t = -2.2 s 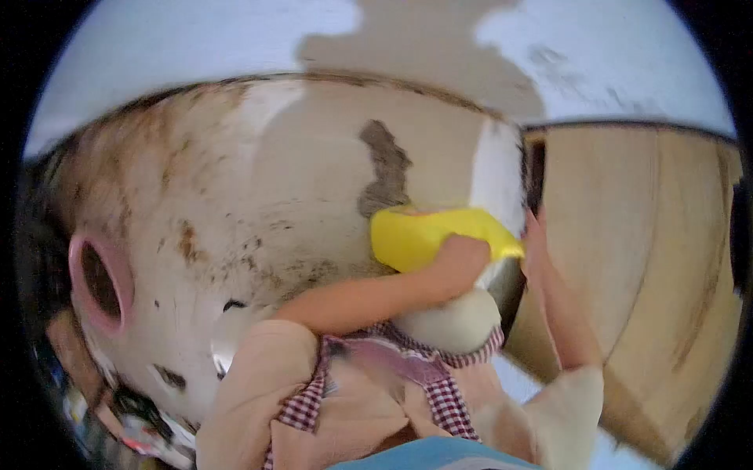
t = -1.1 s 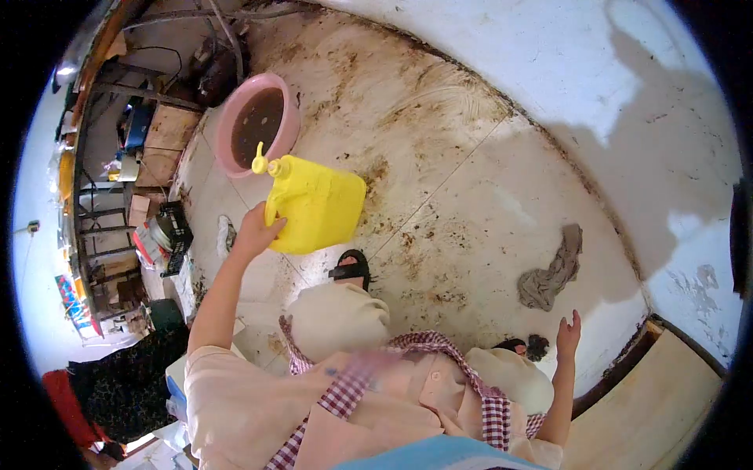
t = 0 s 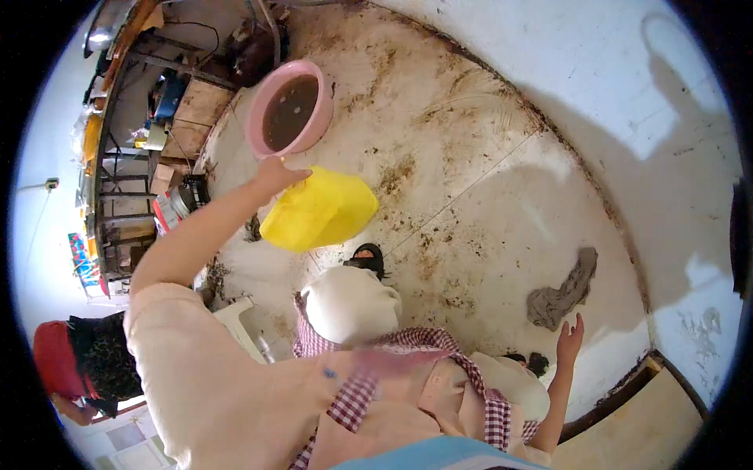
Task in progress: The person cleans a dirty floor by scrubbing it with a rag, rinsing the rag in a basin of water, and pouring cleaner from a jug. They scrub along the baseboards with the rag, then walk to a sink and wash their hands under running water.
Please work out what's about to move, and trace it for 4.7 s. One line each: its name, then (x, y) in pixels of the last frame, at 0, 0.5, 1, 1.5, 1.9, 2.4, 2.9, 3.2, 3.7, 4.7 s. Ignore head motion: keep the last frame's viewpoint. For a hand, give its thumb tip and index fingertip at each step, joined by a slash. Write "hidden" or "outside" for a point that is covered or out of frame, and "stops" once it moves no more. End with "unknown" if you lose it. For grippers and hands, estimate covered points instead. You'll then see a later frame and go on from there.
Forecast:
yellow detergent jug with pump: (318, 209) (316, 213) (310, 218) (284, 219) (227, 211) (231, 184) (265, 226) stops
dark steel wool scrubber: (538, 363) (538, 363) (538, 363) hidden hidden hidden (539, 354) (555, 379) (623, 364) (621, 373)
left hand: (312, 173)/(293, 173) (313, 183)/(282, 160) (321, 185)/(295, 158) (280, 227)/(270, 219) (219, 215)/(217, 223) (212, 186)/(209, 183) (429, 204)/(448, 198) (594, 265)/(608, 270) (549, 315)/(561, 315) (552, 283)/(560, 235)
right hand: (567, 323)/(580, 312) (568, 319)/(580, 307) (573, 319)/(585, 308) (569, 292)/(580, 276) (540, 234)/(546, 211) (579, 318)/(592, 307) (537, 362)/(554, 364) (552, 382)/(563, 387) (617, 371)/(621, 373) (620, 373)/(619, 373)

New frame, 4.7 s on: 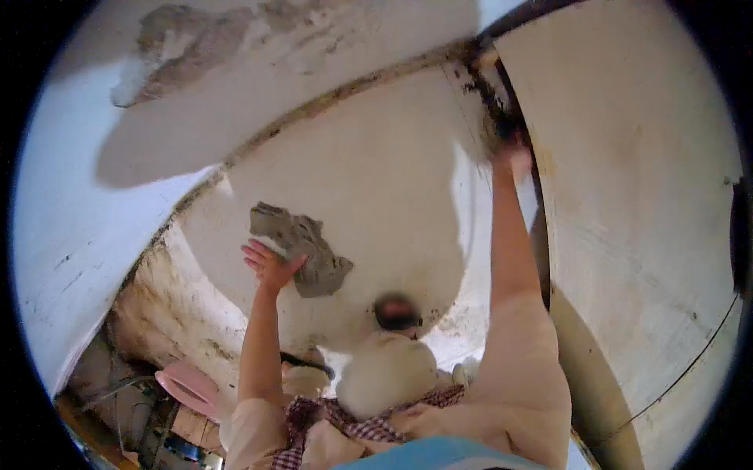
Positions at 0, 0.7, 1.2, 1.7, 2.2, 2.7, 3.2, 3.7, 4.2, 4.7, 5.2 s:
dark steel wool scrubber: (506, 127) (501, 117) (488, 106) (498, 101) (492, 134) (515, 156) (473, 92) (464, 113) (495, 96) (502, 124) (512, 150)
left hand: (304, 259)/(252, 241) (305, 259)/(253, 239) (307, 257)/(250, 242) (306, 256)/(250, 239) (303, 262)/(251, 243) (275, 334)/(261, 310) (291, 348)/(284, 331) (289, 347)/(283, 332) (294, 351)/(288, 335) (301, 328)/(278, 306) (301, 274)/(259, 253)
right hand: (501, 133)/(503, 131) (503, 125)/(504, 124) (493, 113)/(496, 107) (491, 109)/(494, 104) (497, 145)/(499, 135) (508, 143)/(515, 137) (477, 98)/(481, 98) (476, 111)/(478, 104) (490, 109)/(490, 103) (502, 142)/(503, 130) (513, 153)/(514, 148)

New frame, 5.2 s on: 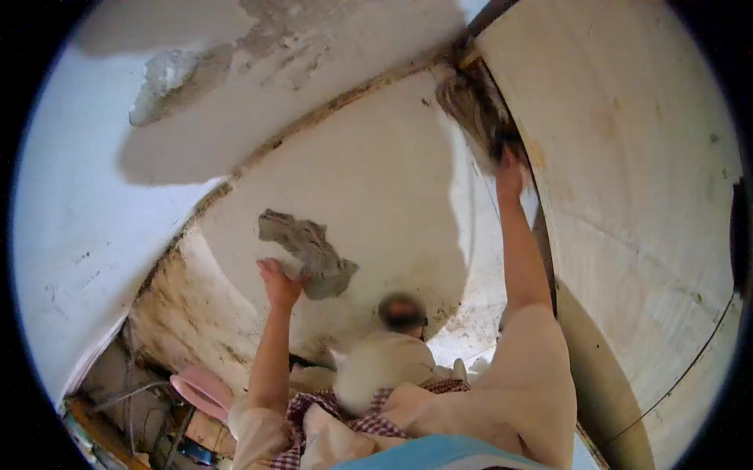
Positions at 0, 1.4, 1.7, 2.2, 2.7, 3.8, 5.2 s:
gray cleaning rag: (309, 251) (309, 251) (309, 251) (311, 251) (392, 237) (346, 167) (315, 293)
dark steel wool scrubber: (506, 147) (490, 127) (364, 147) (289, 178) (289, 178) (289, 178) (519, 145)
left hand: (307, 276)/(268, 257) (309, 276)/(269, 260) (291, 275)/(266, 262) (231, 365)/(243, 349) (235, 391)/(224, 373) (286, 353)/(279, 336) (294, 359)/(286, 340)
right hand: (506, 150)/(508, 144) (473, 112)/(482, 103) (374, 146)/(368, 137) (312, 275)/(307, 247) (406, 268)/(413, 247) (338, 171)/(339, 149) (517, 158)/(526, 151)

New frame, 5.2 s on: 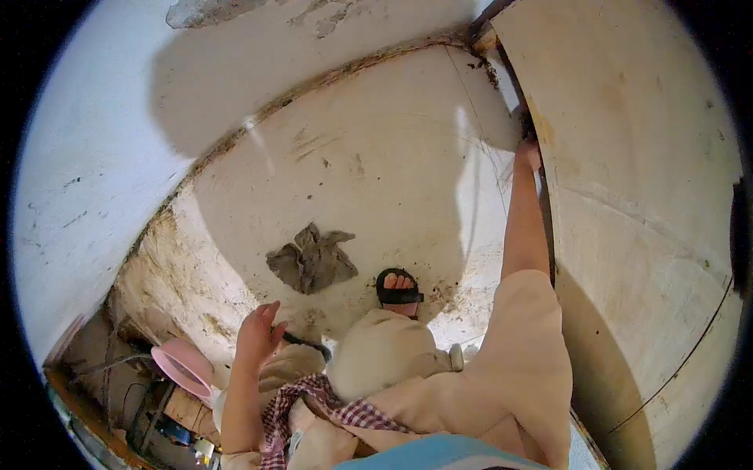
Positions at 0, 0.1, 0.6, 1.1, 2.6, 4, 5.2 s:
dark steel wool scrubber: (527, 132) (517, 144) (522, 116) (429, 89) (134, 319) hidden hidden
left hand: (282, 326)/(276, 304) (279, 321)/(272, 299) (289, 325)/(282, 303) (283, 334)/(275, 306) outside outside outside
right hand: (525, 142)/(534, 138) (519, 150)/(527, 144) (511, 126)/(515, 121) (434, 101)/(432, 93) outside/(354, 467) outside outside

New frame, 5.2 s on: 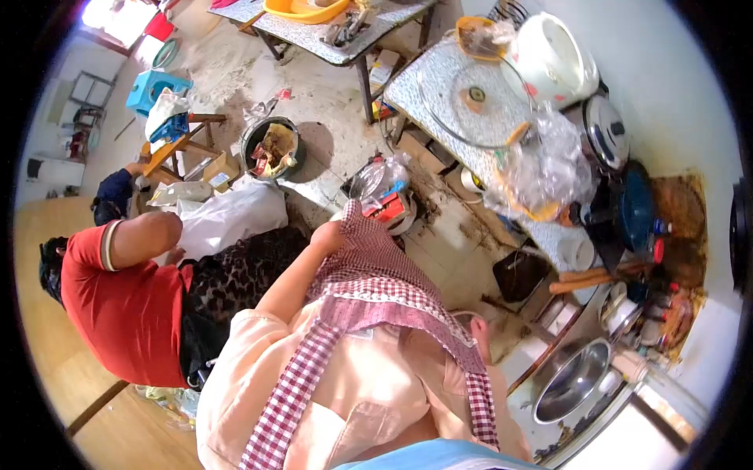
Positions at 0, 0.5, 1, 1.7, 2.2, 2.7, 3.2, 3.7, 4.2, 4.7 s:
left hand: (343, 236)/(341, 227) (280, 138)/(281, 138) (224, 118)/(226, 118) (195, 110)/(199, 110) (169, 68)/(173, 68) (171, 22)/(170, 24) outside outside outside outside
right hand: (473, 318)/(472, 316) (427, 224)/(429, 224) (357, 123)/(364, 123) outside (226, 23)/(227, 22) outside unknown

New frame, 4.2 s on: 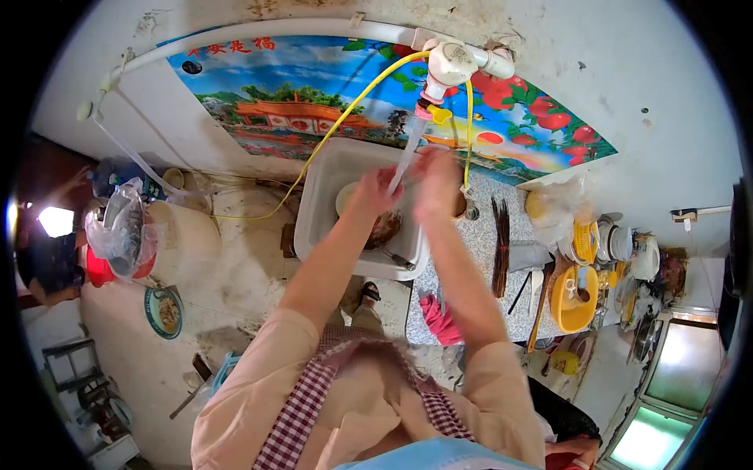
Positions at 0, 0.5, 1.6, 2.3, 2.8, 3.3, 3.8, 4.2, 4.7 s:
white faucet handle: (453, 61) (453, 61) (453, 61) (453, 61) (438, 58) (437, 57) (452, 66) (452, 66) hidden
left hand: (377, 168)/(392, 169) (401, 207)/(391, 195) (386, 192)/(388, 198) (385, 189)/(390, 193) (314, 242)/(315, 245) (256, 313)/(252, 312) (253, 314)/(259, 297) (255, 386)/(246, 372) (227, 334)/(223, 322)
right hand: (443, 148)/(427, 154) (392, 188)/(380, 190) (393, 195)/(386, 194) (393, 190)/(392, 189) (427, 65)/(436, 49) (420, 45)/(439, 40) (354, 240)/(358, 230) (371, 344)/(374, 336) (404, 344)/(418, 328)

